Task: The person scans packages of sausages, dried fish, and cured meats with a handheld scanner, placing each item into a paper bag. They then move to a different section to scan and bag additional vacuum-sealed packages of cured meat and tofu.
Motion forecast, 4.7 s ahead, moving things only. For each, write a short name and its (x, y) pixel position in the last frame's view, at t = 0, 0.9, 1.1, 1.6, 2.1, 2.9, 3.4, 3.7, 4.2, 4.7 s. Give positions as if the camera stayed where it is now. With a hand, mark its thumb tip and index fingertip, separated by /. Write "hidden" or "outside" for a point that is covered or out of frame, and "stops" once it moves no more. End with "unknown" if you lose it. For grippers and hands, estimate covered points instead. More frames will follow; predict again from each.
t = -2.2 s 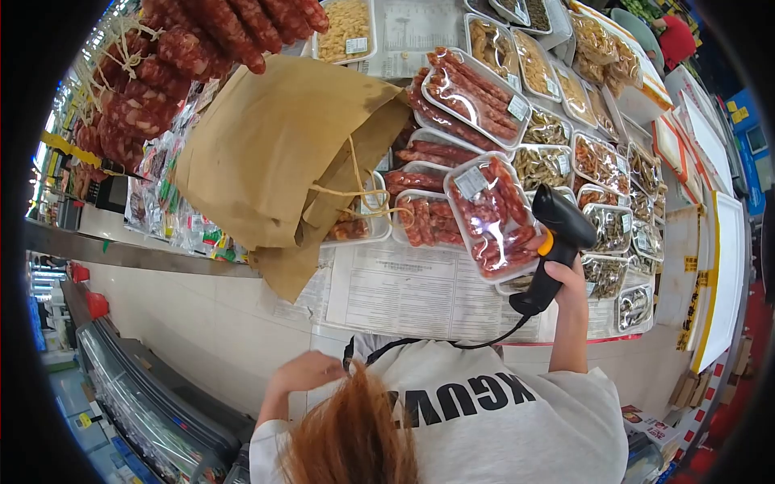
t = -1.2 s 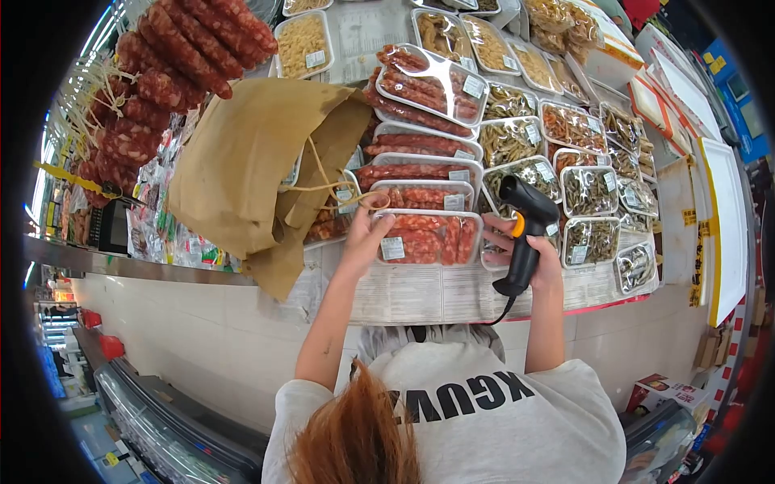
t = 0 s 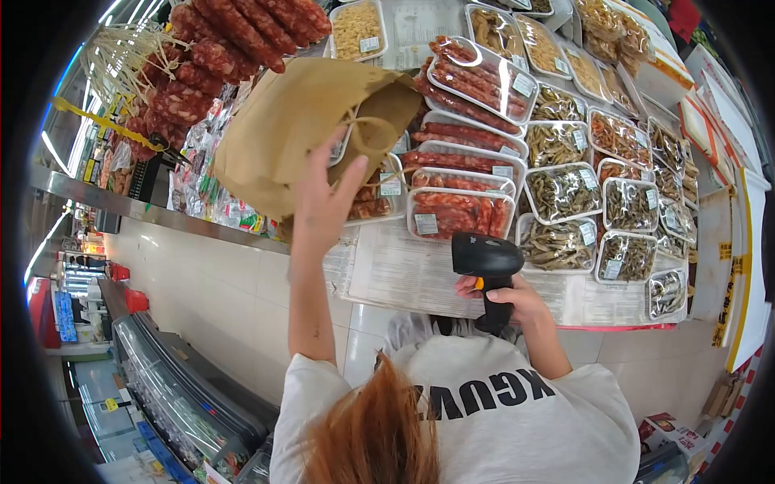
black handheld barcode scanner: (490, 272) (508, 280) (526, 282) (548, 279) (567, 272) (596, 277) (607, 257) (567, 251) (521, 280) (530, 287)
brown paper bag: (309, 133) (308, 138) (308, 138) (305, 138) (306, 132) (306, 132) (306, 132) (306, 132) (291, 127) (301, 138)
white tray of dark brown dried food: (338, 145) hidden hidden (384, 141) (489, 250) outside outside stops
left hand: (363, 164)/(350, 138) (318, 129)/(330, 117) (302, 119)/(314, 105) (373, 159)/(377, 149) (445, 281)/(457, 259) outside outside (508, 169)/(521, 162) (309, 149)/(294, 129) (319, 176)/(310, 165)
right hand: (490, 297)/(470, 277) (505, 306)/(490, 282) (522, 311)/(507, 292) (550, 302)/(528, 288) (570, 301)/(541, 275) (590, 296)/(578, 268) (605, 284)/(582, 255) (574, 286)/(542, 264) (531, 316)/(500, 290) (532, 322)/(509, 295)

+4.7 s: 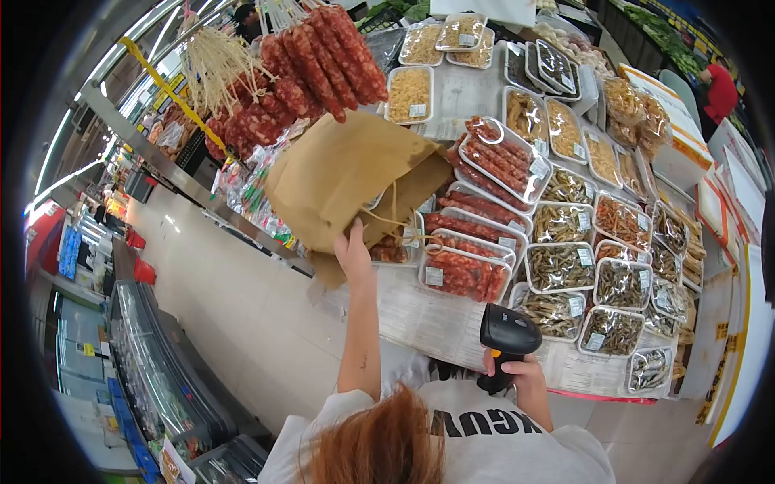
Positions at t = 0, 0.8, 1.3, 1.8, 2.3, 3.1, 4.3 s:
black handheld barcode scanner: (509, 340) (503, 345) (508, 336) (526, 334) (533, 328) (507, 346) (534, 365)
white tray of beige dried shreds: hidden (377, 211) (467, 131) (431, 22) (425, 30) stops
left hand: (357, 217)/(351, 206) (368, 226)/(367, 216) (411, 185)/(429, 172) (399, 36)/(418, 33) (405, 38)/(417, 42) (427, 236)/(432, 231) (338, 196)/(344, 188)
right hand: (504, 370)/(490, 345) (497, 374)/(487, 349) (504, 362)/(492, 340) (516, 361)/(509, 335) (524, 349)/(521, 326) (507, 378)/(492, 350) (532, 392)/(522, 374)

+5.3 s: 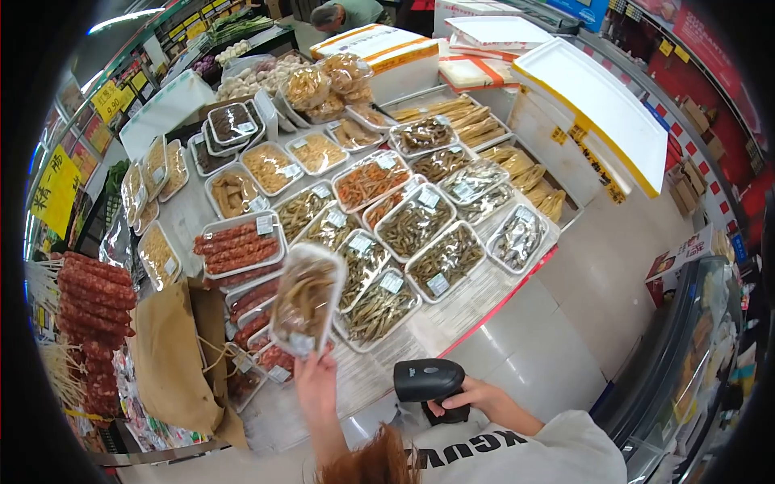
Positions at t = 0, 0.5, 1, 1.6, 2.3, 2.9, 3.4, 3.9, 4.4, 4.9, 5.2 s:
black handheld barcode scanner: (431, 384) (522, 303) (522, 258) (398, 344) (334, 385) (364, 358) (373, 345) (374, 325) stops
brown paper bag: (182, 357) (182, 357) (182, 357) (175, 364) (159, 369) (183, 360) (167, 364) stops
white tray of brown dried fish strips: (306, 299) (440, 142) (443, 156) stops
white tray of pale yellow dried slices: hidden hidden hidden hidden hidden hidden (214, 364) (159, 239) (178, 215) (182, 228) (182, 228)
left hand: (308, 354)/(305, 341) (433, 165)/(430, 164) (422, 163)/(420, 169) (210, 387)/(206, 375) (162, 406)/(158, 400) (180, 392)/(175, 381) (219, 380)/(221, 364) (173, 274)/(174, 261) (178, 232)/(182, 232) (160, 254)/(171, 250) (252, 355)/(256, 345)
right hand: (446, 406)/(427, 394) (534, 324)/(513, 314) (538, 278)/(517, 275) (423, 359)/(397, 359) (353, 403)/(334, 391) (383, 376)/(364, 366) (392, 364)/(371, 355) (392, 343)/(370, 334) (394, 342)/(376, 336) stops

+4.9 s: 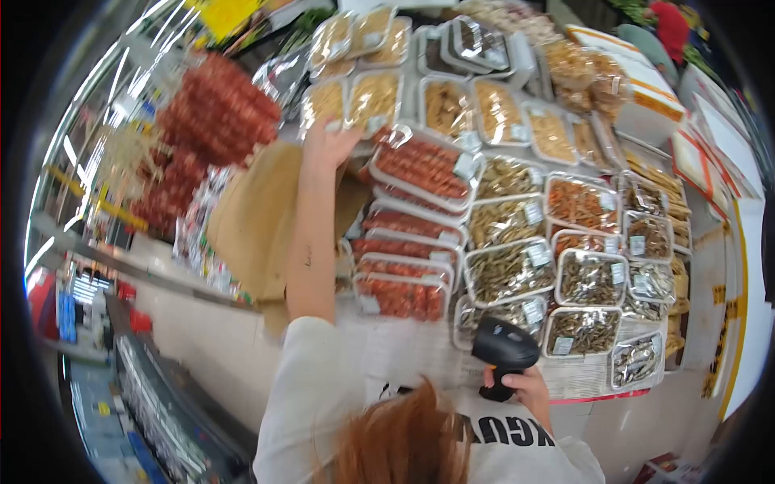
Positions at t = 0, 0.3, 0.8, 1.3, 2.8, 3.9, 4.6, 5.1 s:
brown paper bag: (263, 224) (263, 224) (278, 216) (275, 214) (268, 225) (268, 225) (276, 226) (281, 218)
white tray of small yellow dried shrimp: hidden hidden hidden hidden (397, 334) (380, 91) stops
left hand: (334, 115)/(348, 118) (365, 280)/(375, 272) (230, 231)/(222, 217) (224, 214)/(222, 205) (334, 339)/(354, 320) (356, 101)/(353, 99) (284, 266)/(280, 245) (260, 257)/(261, 252)

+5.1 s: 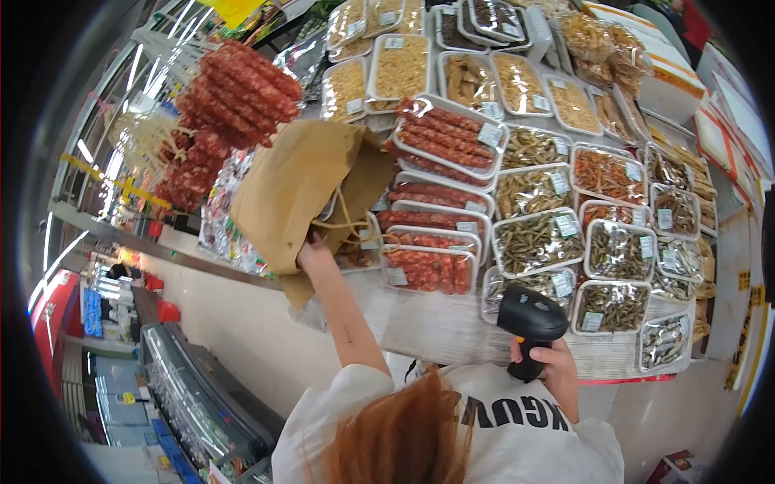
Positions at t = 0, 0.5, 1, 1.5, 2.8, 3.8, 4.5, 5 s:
black handheld barcode scanner: (532, 322) (522, 320) (527, 330) (572, 395) (491, 370) (515, 366) (553, 377) (560, 384)
brown paper bag: (305, 194) (312, 190) (305, 185) (427, 221) (291, 199) (303, 189) (317, 197) (317, 197)
white tray of silver dried fish: hidden hidden (344, 197) (624, 315) (675, 311) stops
white tray of dark gray dried fish: hidden hidden hidden hidden hidden hidden (556, 288) (609, 330)
left hand: (286, 234)/(286, 230) (346, 210)/(352, 203) (308, 223)/(316, 217) (597, 311)/(599, 290) (308, 222)/(305, 209) (294, 206)/(296, 199) (510, 273)/(517, 263) (586, 319)/(590, 307)
right hand: (535, 354)/(519, 324) (527, 351)/(514, 324) (531, 365)/(515, 338) (575, 425)/(566, 403) (504, 400)/(486, 387) (522, 399)/(506, 376) (555, 409)/(547, 373) (561, 415)/(558, 371)

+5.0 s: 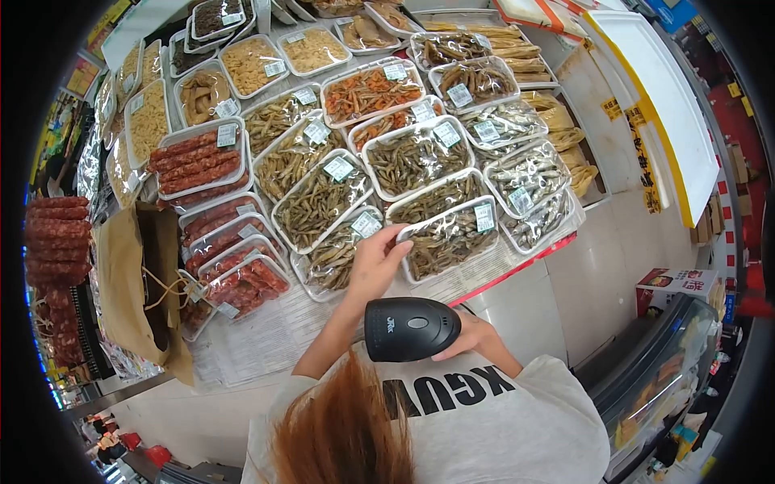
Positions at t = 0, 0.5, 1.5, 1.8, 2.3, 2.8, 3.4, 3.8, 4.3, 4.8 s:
black handheld barcode scanner: (411, 329) (385, 325) (345, 315) (337, 321) (356, 320) (396, 322) (391, 329) (389, 327) (347, 345) (332, 341)
brown paper bag: (139, 284) (139, 284) (136, 277) (141, 275) (139, 281) (127, 288) (141, 296) (141, 296) (127, 302) (125, 292)
white tray of golden dried fish: hidden hidden hidden hidden hidden (181, 258) (283, 287) (340, 282) (332, 293) (332, 293)
left hand: (407, 246)/(408, 230) (267, 276)/(264, 266) (100, 319)/(98, 312) (103, 311)/(103, 301) (113, 316)/(114, 305) (162, 306)/(164, 293) (257, 320)/(257, 320) (308, 296)/(307, 296) (153, 316)/(149, 306) (99, 319)/(94, 313)
right hand: (434, 358)/(401, 317) (409, 357)/(374, 333) (372, 349)/(335, 320) (359, 351)/(331, 326) (377, 354)/(346, 328) (418, 353)/(383, 322) (417, 353)/(380, 326) (419, 353)/(383, 332) (376, 369)/(338, 346) (356, 369)/(327, 343)

